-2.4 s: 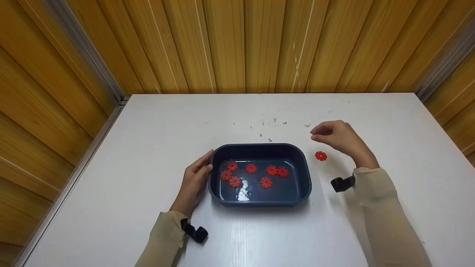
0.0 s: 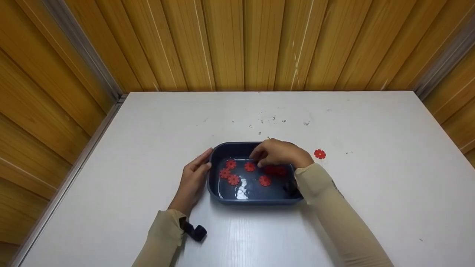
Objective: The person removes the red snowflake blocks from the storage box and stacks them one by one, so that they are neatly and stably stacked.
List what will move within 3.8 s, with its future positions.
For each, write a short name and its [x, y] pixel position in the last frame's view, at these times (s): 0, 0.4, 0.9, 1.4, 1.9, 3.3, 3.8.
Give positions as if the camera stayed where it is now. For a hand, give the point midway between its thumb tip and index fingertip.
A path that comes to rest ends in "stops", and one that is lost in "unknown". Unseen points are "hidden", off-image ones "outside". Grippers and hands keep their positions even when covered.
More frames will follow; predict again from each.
right hand: [259, 166] [257, 168] [254, 172] [254, 175] [256, 177] [258, 174] [262, 167]

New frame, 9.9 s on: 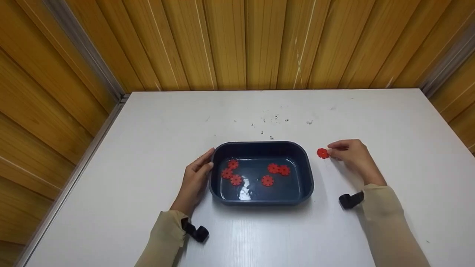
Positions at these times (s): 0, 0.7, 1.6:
right hand: [333, 152] [330, 146] [306, 137]

